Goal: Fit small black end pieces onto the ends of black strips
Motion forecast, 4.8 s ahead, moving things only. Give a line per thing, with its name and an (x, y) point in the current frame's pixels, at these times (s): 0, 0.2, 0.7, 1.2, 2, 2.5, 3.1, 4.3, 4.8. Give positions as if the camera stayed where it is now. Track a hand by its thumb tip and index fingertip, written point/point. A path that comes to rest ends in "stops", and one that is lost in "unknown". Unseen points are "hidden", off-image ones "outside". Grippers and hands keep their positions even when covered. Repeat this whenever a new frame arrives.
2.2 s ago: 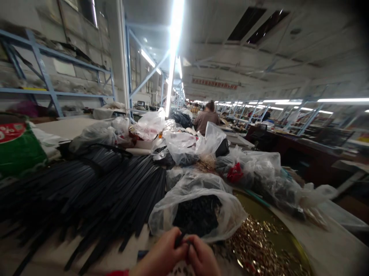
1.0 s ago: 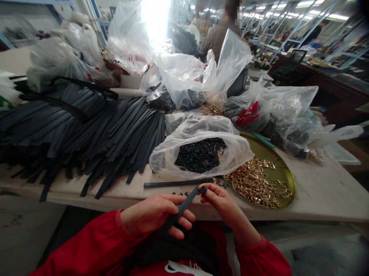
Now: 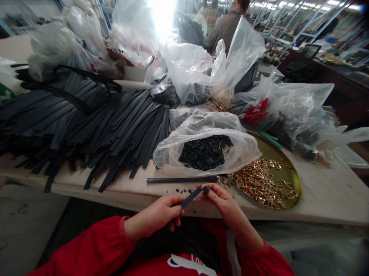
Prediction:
black strip: (186, 203) (185, 199) (190, 197) (194, 201) (189, 182) (185, 198) (199, 195) (199, 179) (181, 190)
small black end piece: (206, 191) (204, 189) (215, 180) (213, 170) (209, 181) (198, 198) hidden hidden hidden
gold metal clasp: hidden hidden hidden hidden hidden hidden hidden (224, 174) (192, 200)
left hand: (184, 211)/(194, 207) (186, 208)/(193, 196) (188, 208)/(197, 195) (197, 213)/(203, 198) (196, 181)/(192, 191) (191, 199)/(190, 210) (196, 201)/(197, 189) (207, 188)/(202, 190) (195, 194)/(192, 198)
right hand: (206, 189)/(201, 188) (203, 189)/(199, 190) (215, 178)/(210, 178) (213, 168)/(208, 168) (210, 179)/(203, 177) (202, 196)/(192, 193) (202, 197)/(198, 199) (225, 175)/(229, 179) (193, 194)/(194, 183)

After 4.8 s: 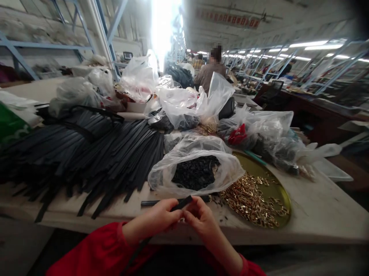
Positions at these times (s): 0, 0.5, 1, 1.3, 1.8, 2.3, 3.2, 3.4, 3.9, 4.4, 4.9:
black strip: (173, 209) (178, 205) (178, 216) (181, 219) (181, 217) (184, 222) (179, 215) (177, 210) (176, 200) (177, 193) (177, 194)
gold metal clasp: (183, 219) (183, 215) (190, 209) (191, 213) (185, 213) (186, 220) (182, 212) (179, 208) hidden hidden hidden
left hand: (185, 212)/(183, 217) (185, 208)/(183, 217) (181, 217)/(178, 230) (185, 222)/(181, 234) (183, 223)/(184, 229) (187, 225)/(184, 233) (178, 215)/(174, 220) (178, 214)/(180, 210) (178, 203)/(180, 196) (180, 196)/(178, 197) (179, 194)/(175, 197)
right hand: (183, 212)/(186, 202) (190, 204)/(191, 199) (193, 208)/(193, 202) (192, 211)/(191, 207) (188, 213)/(189, 213) (191, 216)/(189, 223) (183, 216)/(183, 218) (182, 211)/(186, 215) (199, 174)/(195, 173) (190, 186)/(190, 187) (199, 172)/(196, 171)

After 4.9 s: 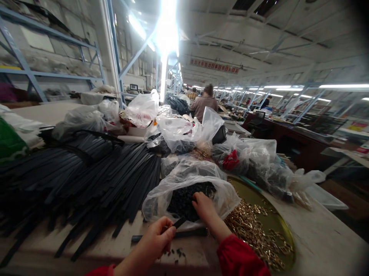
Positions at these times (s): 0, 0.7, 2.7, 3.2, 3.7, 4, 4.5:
black strip: (175, 226) (172, 224) (172, 254) (175, 269) (177, 269) (177, 272) outside
gold metal clasp: hidden hidden hidden (197, 257) (197, 261) (198, 267) hidden
small black end piece: hidden (190, 215) (178, 255) (185, 269) (183, 269) (182, 273) outside
left hand: (177, 226)/(172, 231) (178, 220)/(180, 222) (176, 253)/(171, 252) outside/(182, 274) (184, 274)/(184, 271) (185, 275)/(183, 270) outside
right hand: (197, 200)/(194, 199) (193, 211)/(193, 212) (185, 259)/(180, 256) (190, 258)/(194, 262) (187, 260)/(191, 269) (186, 262)/(190, 270) outside

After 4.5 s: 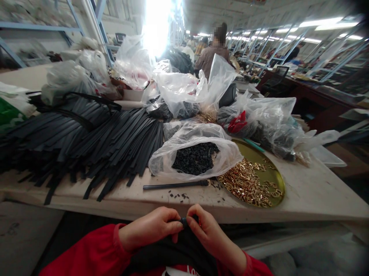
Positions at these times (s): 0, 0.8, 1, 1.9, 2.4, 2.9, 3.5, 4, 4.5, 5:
black strip: (181, 222) (189, 211) (191, 206) (175, 188) (180, 187) (185, 185) stops
black strip: hidden hidden hidden hidden (160, 177) (181, 180) (162, 186) (162, 192) (176, 190) (134, 187)
small black end piece: (184, 222) (191, 210) (192, 205) hidden hidden hidden hidden hidden hidden hidden
left hand: (183, 225)/(181, 237) (190, 213)/(188, 220) (193, 209)/(193, 214) (150, 162)/(147, 163) (166, 185)/(168, 183) (173, 181)/(175, 185) (172, 176)/(175, 172) (173, 182)/(176, 177) (171, 199)/(172, 204) (119, 148)/(118, 151)
right hand: (188, 219)/(189, 223) (196, 209)/(191, 204) (196, 204)/(192, 201) (199, 196)/(201, 188) (175, 194)/(174, 192) (200, 174)/(196, 177) (186, 158)/(185, 152) (201, 165)/(198, 164) (205, 167)/(205, 170) (194, 199)/(196, 203)

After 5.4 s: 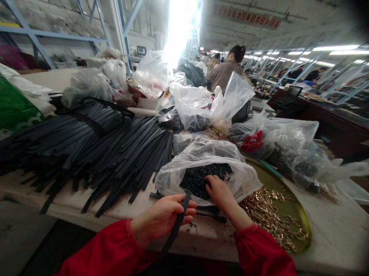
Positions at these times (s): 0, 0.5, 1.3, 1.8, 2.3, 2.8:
black strip: (177, 224) (178, 225) (186, 243) (195, 245) (195, 231) (197, 243)
small black end piece: hidden (210, 187) (214, 224) (210, 220) (206, 225) (206, 240)
left hand: (188, 214)/(194, 201) (189, 218)/(197, 203) (200, 234)/(211, 230) (210, 248)/(216, 230) (203, 230)/(199, 239) (204, 249)/(201, 260)
right hand: (208, 185)/(204, 181) (211, 190)/(211, 187) (217, 226)/(215, 217) (213, 221)/(210, 219) (211, 227)/(205, 221) (209, 243)/(206, 237)

